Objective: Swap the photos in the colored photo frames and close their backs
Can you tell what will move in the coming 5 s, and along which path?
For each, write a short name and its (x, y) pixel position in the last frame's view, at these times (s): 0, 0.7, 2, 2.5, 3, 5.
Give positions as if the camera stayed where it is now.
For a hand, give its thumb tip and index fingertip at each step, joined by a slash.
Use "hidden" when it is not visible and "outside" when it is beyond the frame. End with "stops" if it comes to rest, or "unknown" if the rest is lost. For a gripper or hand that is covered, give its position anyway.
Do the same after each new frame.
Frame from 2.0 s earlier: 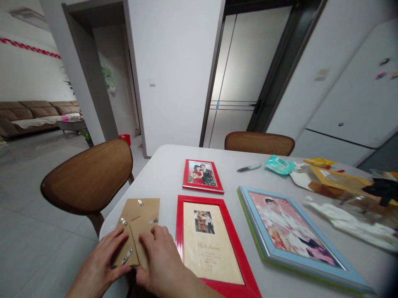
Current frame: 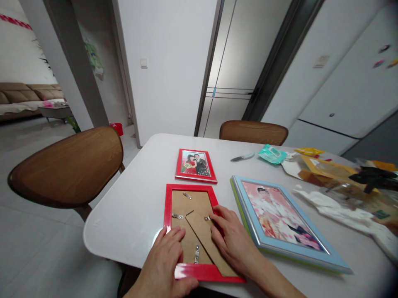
red frame with purple wedding photo: (198, 229) (195, 230) (195, 231) (237, 209) (319, 216) (269, 191)
brown backing board with stand: (197, 227) (195, 228) (194, 228) (185, 203) hidden hidden
red frame for red-dress couple photo: (195, 165) (195, 165) (195, 165) (195, 165) (195, 165) (188, 205)
red-dress couple photo with backing paper: (195, 164) (195, 164) (195, 164) (195, 164) (195, 164) (183, 201)
left hand: (191, 285)/(186, 267) (192, 287)/(185, 268) (179, 257)/(182, 260) unknown
right hand: (215, 224)/(208, 217) (178, 219)/(176, 222) (202, 185)/(201, 190) (255, 219)/(232, 209) (325, 204)/(312, 206) (203, 236)/(196, 210)

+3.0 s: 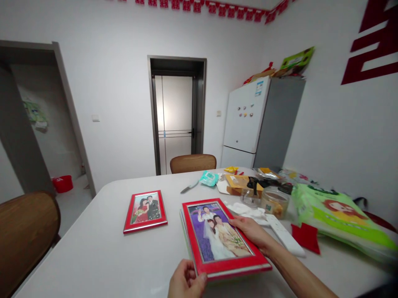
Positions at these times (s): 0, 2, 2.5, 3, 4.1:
red frame with purple wedding photo: (218, 234) (200, 221) stops
red frame for red-dress couple photo: (146, 209) (116, 273) outside outside outside
brown backing board with stand: hidden hidden outside (98, 297) outside
red-dress couple photo with backing paper: (146, 208) (116, 268) hidden hidden hidden
right hand: (227, 220)/(223, 225) outside/(122, 276) unknown

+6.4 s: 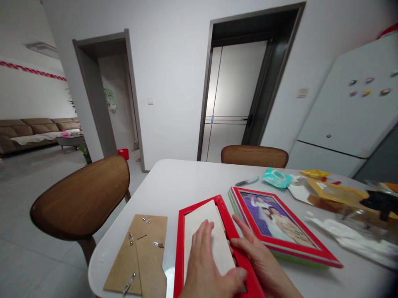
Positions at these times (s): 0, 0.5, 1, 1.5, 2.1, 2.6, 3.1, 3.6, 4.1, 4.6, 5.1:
red frame for red-dress couple photo: (210, 250) (210, 256) (206, 259) stops
brown backing board with stand: (141, 252) (141, 252) (141, 252) (141, 252) (141, 252) (141, 252) (141, 252) (141, 252) (140, 251) (139, 254) (203, 251)
red-dress couple photo with backing paper: (207, 243) (170, 247) (174, 253) (177, 254) (184, 240) (213, 258) (210, 253) (210, 255) (204, 255) (205, 256) hidden
left hand: (227, 268)/(209, 224) (158, 240)/(150, 219) (149, 249)/(145, 232) (167, 278)/(169, 246) (174, 249)/(173, 237) (188, 285)/(188, 254) outside/(194, 264) (192, 295)/(195, 267) outside/(162, 257) (126, 297)/(131, 263) (198, 296)/(198, 265)
right hand: (233, 235)/(233, 217) (233, 249)/(231, 228) (227, 253)/(225, 236) (189, 240)/(186, 231) (207, 236)/(198, 229) (225, 242)/(214, 226) (221, 236)/(212, 223) (223, 237)/(215, 233) (213, 245)/(212, 231) outside/(146, 263) (233, 293)/(221, 266)

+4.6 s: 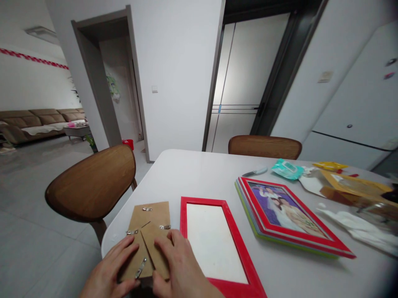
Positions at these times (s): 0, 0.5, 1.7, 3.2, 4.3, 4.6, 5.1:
red frame with purple wedding photo: (286, 212) (286, 212) (286, 212) (286, 212) (286, 212) (286, 212) (299, 239)
red frame for red-dress couple photo: (213, 243) (213, 243) (214, 237) (208, 238) (262, 213) (322, 199) (330, 209)
brown backing board with stand: (147, 237) (213, 236) (214, 234) (206, 235) hidden hidden hidden
red-dress couple photo with backing paper: (212, 241) hidden hidden hidden (246, 207) (301, 195) (304, 205)
light blue photo frame: (252, 219) (252, 219) (252, 219) (252, 219) hidden hidden (310, 243)
green photo frame: (250, 222) (250, 222) (250, 222) (250, 222) (250, 222) (250, 222) (323, 250)
left hand: (137, 274)/(140, 244) (204, 275)/(204, 248) (204, 296)/(202, 278) outside/(202, 279) (265, 257)/(214, 200) (297, 221)/(265, 190) (285, 239)/(270, 208)
right hand: (160, 277)/(154, 245) (239, 275)/(227, 250) (232, 236)/(225, 233) (199, 205)/(199, 209) (256, 222)/(241, 214) (311, 201)/(298, 199) unknown

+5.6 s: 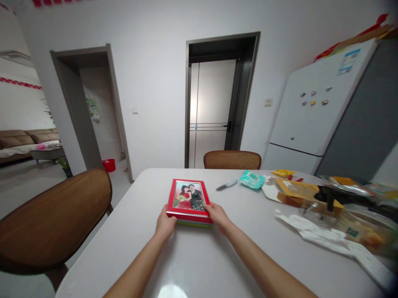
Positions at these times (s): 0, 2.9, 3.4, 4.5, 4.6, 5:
red frame with purple wedding photo: (190, 221) (184, 198) stops
red frame for red-dress couple photo: (190, 198) (192, 295) (192, 286) (192, 288) (192, 288) (191, 292)
left hand: (177, 212)/(175, 204) outside outside/(174, 275) outside/(162, 263) stops
right hand: (208, 201)/(207, 199) (213, 272)/(210, 242) (213, 278)/(207, 265) (182, 246)/(182, 245) (182, 246)/(181, 242) outside/(178, 295)

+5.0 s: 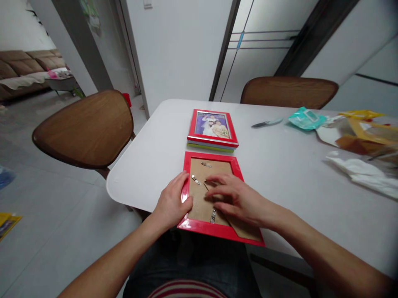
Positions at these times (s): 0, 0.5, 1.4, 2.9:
red frame for red-dress couple photo: (216, 194) (213, 191) (215, 193) (241, 197)
brown backing board with stand: (215, 192) (212, 189) (147, 175) (158, 165)
red-dress couple photo with backing paper: hidden hidden (214, 191) (184, 185)
left hand: (188, 194)/(190, 173) (188, 194)/(190, 173) (140, 169)/(142, 168) (178, 177)/(169, 159)
right hand: (214, 200)/(203, 194) (212, 200)/(209, 188) (236, 180)/(239, 166) (274, 186)/(265, 177)

